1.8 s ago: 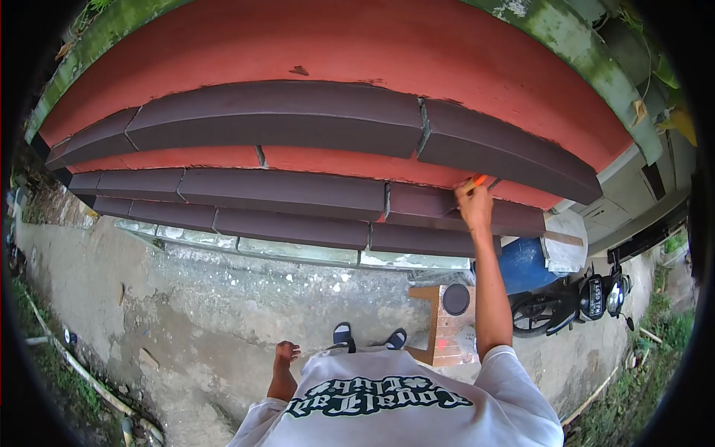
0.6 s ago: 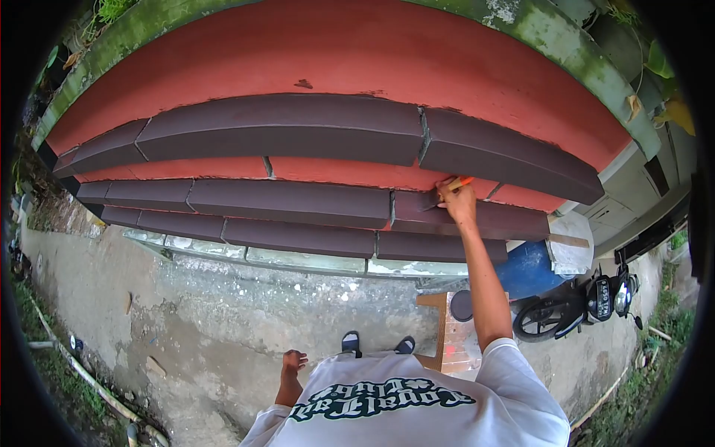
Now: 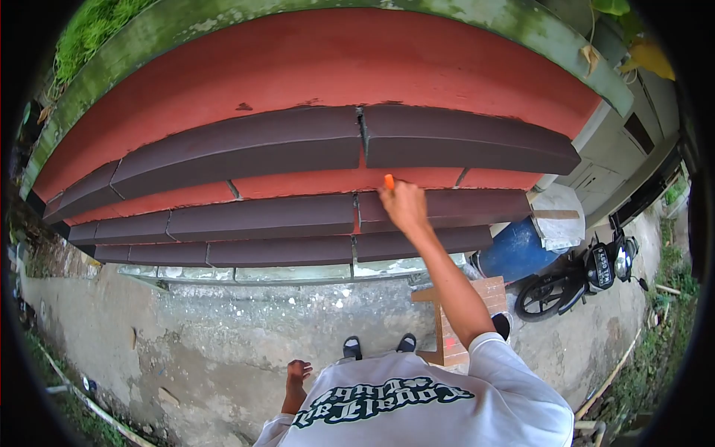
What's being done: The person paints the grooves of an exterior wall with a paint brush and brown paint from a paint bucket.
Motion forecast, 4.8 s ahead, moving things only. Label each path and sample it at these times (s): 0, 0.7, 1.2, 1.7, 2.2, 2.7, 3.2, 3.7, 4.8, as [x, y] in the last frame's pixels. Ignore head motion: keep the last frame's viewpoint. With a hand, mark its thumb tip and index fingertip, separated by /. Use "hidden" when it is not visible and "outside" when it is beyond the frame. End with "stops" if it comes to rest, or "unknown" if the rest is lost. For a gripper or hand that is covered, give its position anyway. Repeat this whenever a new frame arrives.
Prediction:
paint brush with orange-tipped handle: [390, 190] [521, 188] [450, 185] [535, 187] [501, 191] [522, 193] [551, 190] [516, 189] [516, 185]
left hand: [302, 362]/[305, 360] [332, 359]/[334, 358] [346, 358]/[346, 356] [364, 355]/[364, 354] [367, 356]/[369, 354] [371, 355]/[372, 353] [370, 352]/[371, 351] [372, 351]/[373, 349] [356, 357]/[358, 355]
right hand: [385, 191]/[391, 192] [513, 189]/[516, 191] [443, 183]/[443, 185] [533, 184]/[534, 187] [496, 187]/[495, 192] [522, 191]/[524, 190] [549, 187]/[550, 189] [513, 186]/[510, 192] [511, 181]/[510, 186]

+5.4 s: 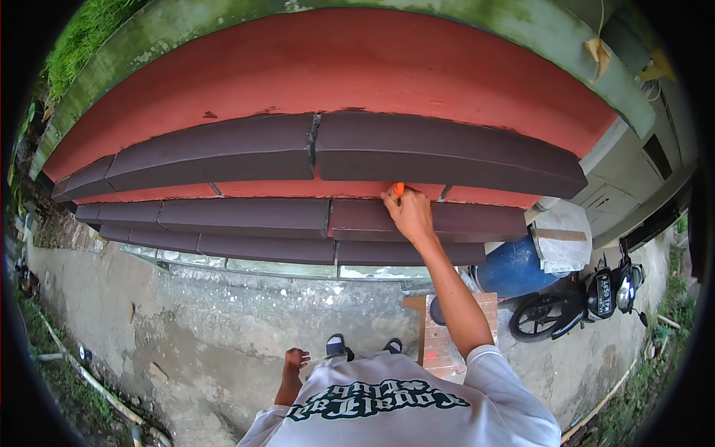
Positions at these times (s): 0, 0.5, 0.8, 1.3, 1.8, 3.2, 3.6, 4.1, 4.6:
paint brush with orange-tipped handle: [395, 197] [466, 199] [352, 196] [440, 195] [346, 205] [533, 212] [447, 203] [541, 207] [509, 210]
left hand: [300, 351]/[304, 350] [282, 342]/[285, 341] [275, 337]/[279, 338] [271, 356]/[276, 356] [270, 348]/[274, 347] [308, 349]/[310, 350] [325, 346]/[329, 343] [335, 353]/[336, 351] [346, 347]/[346, 346]
right hand: [386, 195]/[397, 200] [457, 198]/[464, 200] [343, 196]/[352, 199] [428, 194]/[435, 194] [333, 198]/[340, 204] [528, 212]/[531, 216] [441, 201]/[441, 207] [538, 207]/[539, 211] [503, 211]/[503, 216]

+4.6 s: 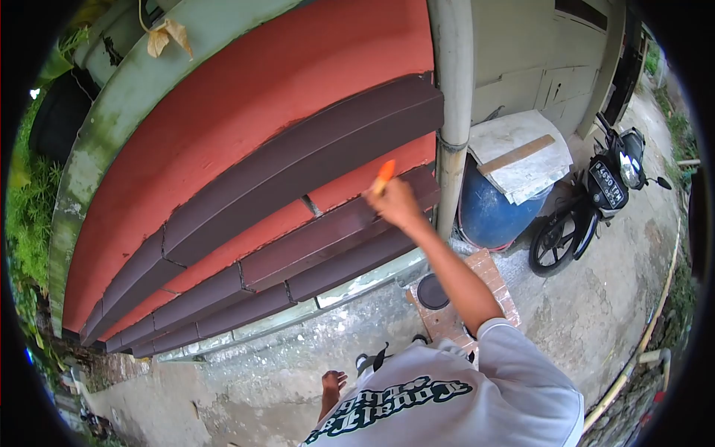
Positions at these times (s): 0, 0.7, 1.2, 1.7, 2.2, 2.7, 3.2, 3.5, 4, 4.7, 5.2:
paint brush with orange-tipped handle: [378, 187] [356, 193] [414, 156] [304, 215] [241, 254] [224, 267] [262, 247] [319, 218] [429, 172] [501, 271] [482, 372]
left hand: [336, 371]/[337, 370] [338, 376]/[342, 374] [337, 382]/[340, 380] [318, 392]/[321, 389] [293, 398]/[297, 396] [286, 403]/[290, 400] [285, 393]/[289, 391] [292, 385]/[296, 383] [305, 378]/[308, 377] [321, 405]/[323, 404] [329, 395]/[332, 395]
right hand: [367, 193]/[376, 196] [350, 194]/[359, 196] [408, 160]/[416, 158] [301, 217]/[305, 211] [234, 255]/[243, 252] [215, 268]/[224, 269] [252, 249]/[261, 251] [306, 221]/[315, 224] [418, 172]/[425, 177] [505, 262]/[503, 266] [492, 369]/[486, 365]

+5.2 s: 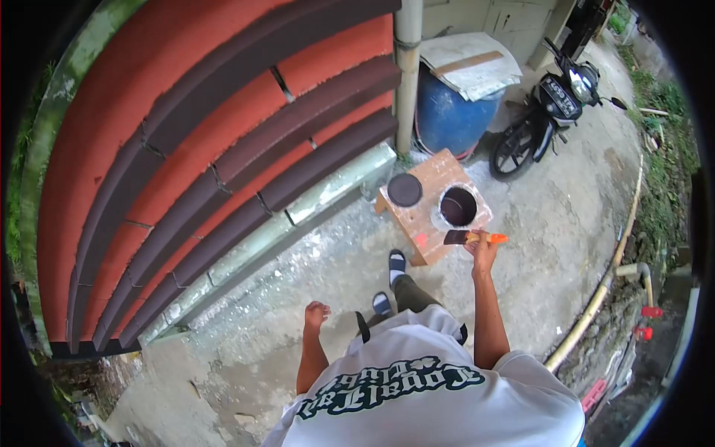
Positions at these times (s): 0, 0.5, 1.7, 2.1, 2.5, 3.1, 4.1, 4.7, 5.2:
paint brush with orange-tipped handle: [474, 237] [494, 239] [467, 202] [495, 198] [444, 188] [237, 270] [156, 214] [151, 221] [146, 224]
left hand: [322, 305]/[325, 305] [344, 354]/[346, 355] [394, 377]/[395, 377] [387, 364]/[392, 364] [377, 370]/[381, 367] [319, 396]/[321, 393] [248, 366]/[250, 364] [229, 360]/[232, 358] [216, 355]/[218, 354]
right hand: [482, 230]/[475, 230] [502, 231]/[497, 235] [464, 195]/[462, 195] [508, 193]/[496, 195] [460, 173]/[442, 181] [237, 267]/[234, 263] [149, 219]/[152, 215] [150, 222]/[149, 213] [144, 227]/[146, 221]

